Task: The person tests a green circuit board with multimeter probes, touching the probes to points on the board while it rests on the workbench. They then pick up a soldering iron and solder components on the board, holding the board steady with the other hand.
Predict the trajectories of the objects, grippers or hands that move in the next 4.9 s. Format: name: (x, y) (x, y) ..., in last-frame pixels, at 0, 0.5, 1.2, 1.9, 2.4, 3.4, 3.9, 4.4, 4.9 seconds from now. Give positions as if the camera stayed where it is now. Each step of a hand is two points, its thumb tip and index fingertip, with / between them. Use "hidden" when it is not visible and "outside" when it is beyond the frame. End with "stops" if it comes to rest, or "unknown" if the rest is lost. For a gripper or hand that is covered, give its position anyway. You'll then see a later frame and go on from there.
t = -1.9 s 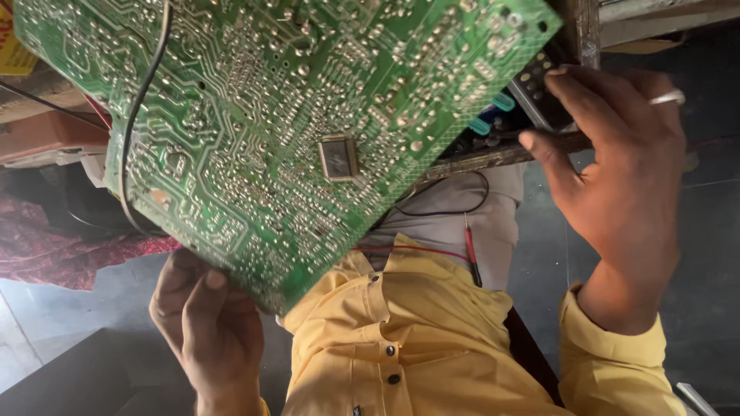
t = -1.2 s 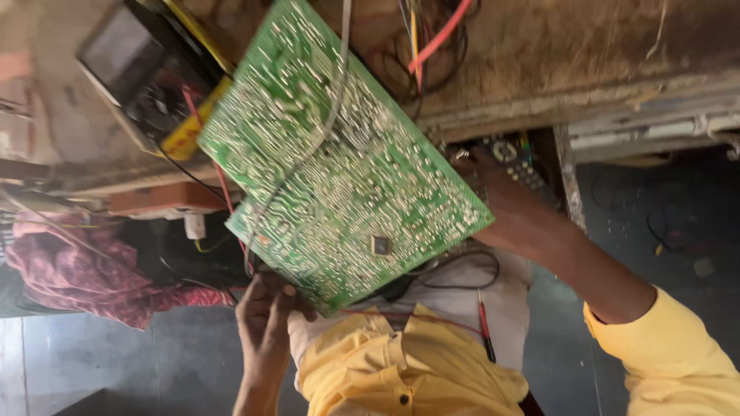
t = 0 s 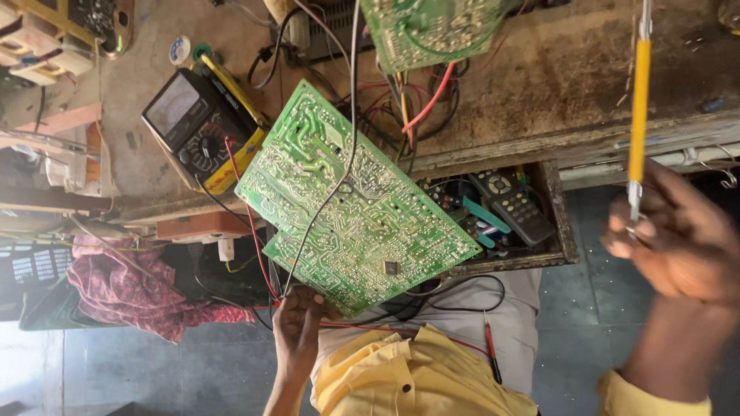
large green circuit board: (345, 210) (339, 211) (355, 202) (362, 184) (366, 177) (377, 183) (377, 177) stops
yellow-handled screwdriver: (639, 110) (698, 24) outside outside outside outside outside outside outside
small green circuit board: (434, 23) (434, 23) (434, 23) outside outside outside outside outside outside
left hand: (318, 301)/(321, 300) (316, 298)/(319, 296) (328, 284)/(331, 284) (337, 265)/(339, 266) (339, 260)/(342, 262) (338, 269)/(336, 260) (337, 264)/(337, 256) (337, 262)/(339, 256) (335, 275)/(334, 261)
right hand: (642, 225)/(633, 170) (632, 84)/(629, 83) outside outside outside outside outside outside outside

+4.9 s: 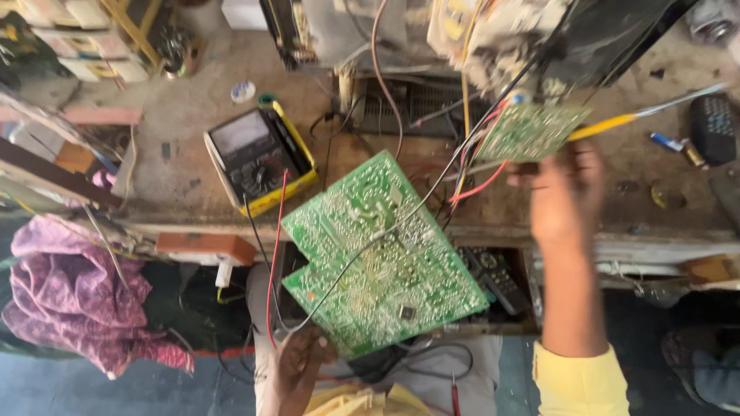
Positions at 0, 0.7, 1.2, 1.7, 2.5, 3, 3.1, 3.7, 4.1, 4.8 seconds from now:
large green circuit board: (379, 260) (339, 286) stops
yellow-handled screwdriver: (601, 127) (509, 316) (436, 408) stops
small green circuit board: (528, 133) hidden hidden hidden (465, 229) stops
slim beige soldering iron: hidden hidden hidden hidden hidden hidden hidden outside outside (377, 385)
left hand: (320, 348)/(321, 334) (179, 334)/(174, 338) (151, 314)/(150, 335) outside outside outside stops
right hand: (545, 144)/(542, 138) (540, 316)/(546, 307) (505, 331)/(511, 319) (511, 388)/(520, 370) unknown

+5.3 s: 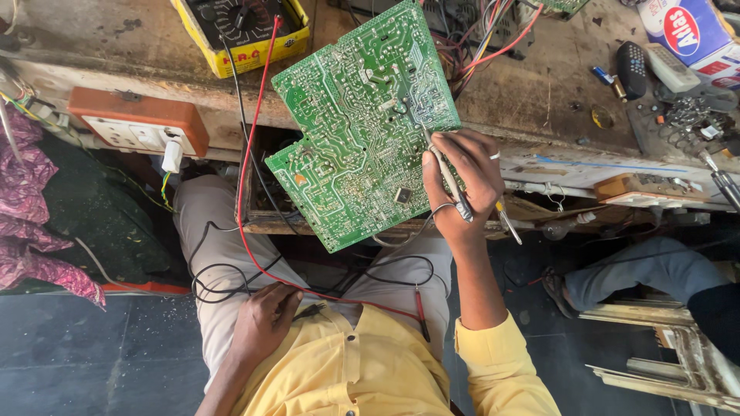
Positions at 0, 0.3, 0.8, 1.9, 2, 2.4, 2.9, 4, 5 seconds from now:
slim beige soldering iron: (446, 173) (447, 174) (447, 174) (448, 174) (447, 175) (446, 176) (442, 176) (444, 174) (718, 230)
right hand: (429, 153)/(437, 137) (428, 152)/(436, 136) (427, 152)/(434, 135) (428, 152)/(436, 134) (427, 152)/(434, 135) (427, 153)/(433, 136) (426, 153)/(432, 137) (430, 152)/(437, 136) (696, 201)/(711, 190)

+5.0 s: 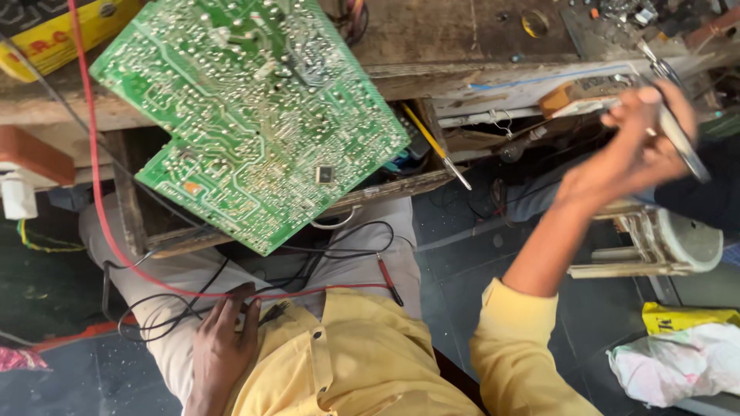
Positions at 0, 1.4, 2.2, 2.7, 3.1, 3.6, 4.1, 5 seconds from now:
slim beige soldering iron: (671, 127) (541, 16) (492, 44) (492, 47) (438, 43) (483, 25) (472, 24) (498, 24)
small round flux tin: (534, 23) (558, 18) (418, 49) stops
right hand: (646, 100)/(660, 84) (516, 23)/outside (470, 36)/(469, 21) (454, 46)/(455, 21) (422, 62)/(428, 10) (466, 23)/(462, 10) (445, 29)/(450, 35) (477, 26)/(477, 31)

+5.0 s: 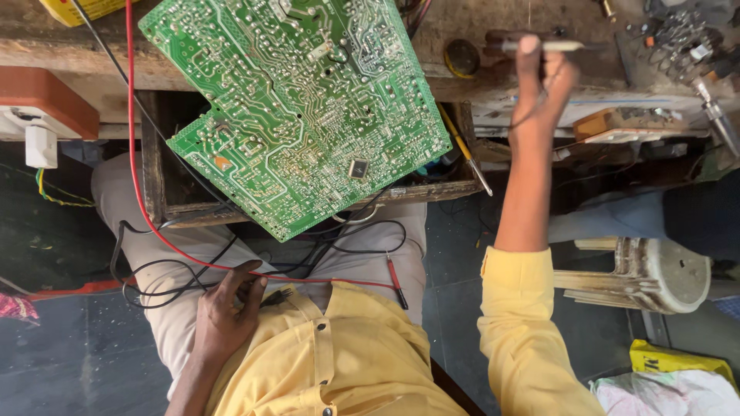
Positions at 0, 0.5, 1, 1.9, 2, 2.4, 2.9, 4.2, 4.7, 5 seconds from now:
slim beige soldering iron: (553, 46) (538, 74) (458, 56) (441, 70) (440, 71) (447, 72) (445, 74) (458, 88) (515, 225) (483, 190)
red multimeter probe lead: (150, 225) (150, 225) (150, 225) (150, 225) (150, 225) (127, 248) (121, 244) (128, 247) (111, 268) (144, 249)
left hand: (262, 282)/(257, 263) (255, 288)/(249, 268) (241, 294)/(235, 274) (241, 293)/(235, 273) (241, 295)/(235, 276) (252, 262)/(246, 249) (246, 241)/(241, 231) (222, 246)/(224, 235) (189, 289)/(178, 273) (196, 272)/(160, 252)
right hand: (531, 45)/(528, 49) (523, 81)/(523, 58) (418, 67)/(426, 42) (403, 81)/(412, 61) (401, 83)/(411, 64) (407, 86)/(416, 63) (408, 87)/(417, 66) (411, 98)/(423, 78) (476, 234)/(475, 223) (465, 186)/(463, 171)

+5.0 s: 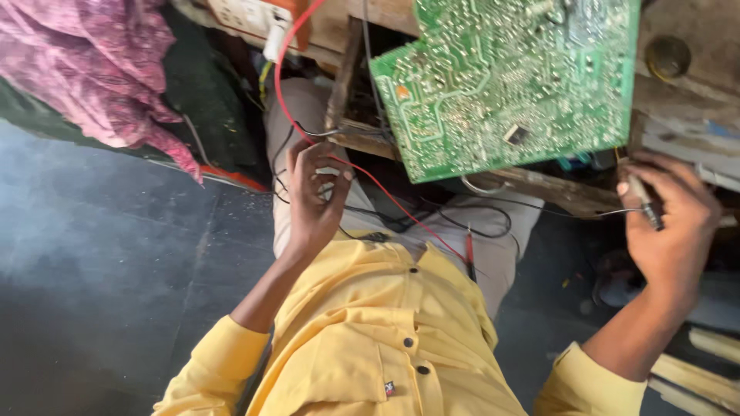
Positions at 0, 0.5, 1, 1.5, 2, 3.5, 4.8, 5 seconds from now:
slim beige soldering iron: (641, 194) (551, 180) stops
red multimeter probe lead: (312, 144) (283, 136) (292, 149) stops
left hand: (346, 175)/(330, 147) (337, 193)/(317, 159) (351, 197)/(333, 167) (352, 196)/(336, 166) (351, 196)/(334, 167) (354, 196)/(339, 170) (352, 192)/(337, 164) (350, 191)/(336, 164)
right hand: (624, 182)/(629, 165) (630, 194)/(634, 174) outside outside outside outside outside outside

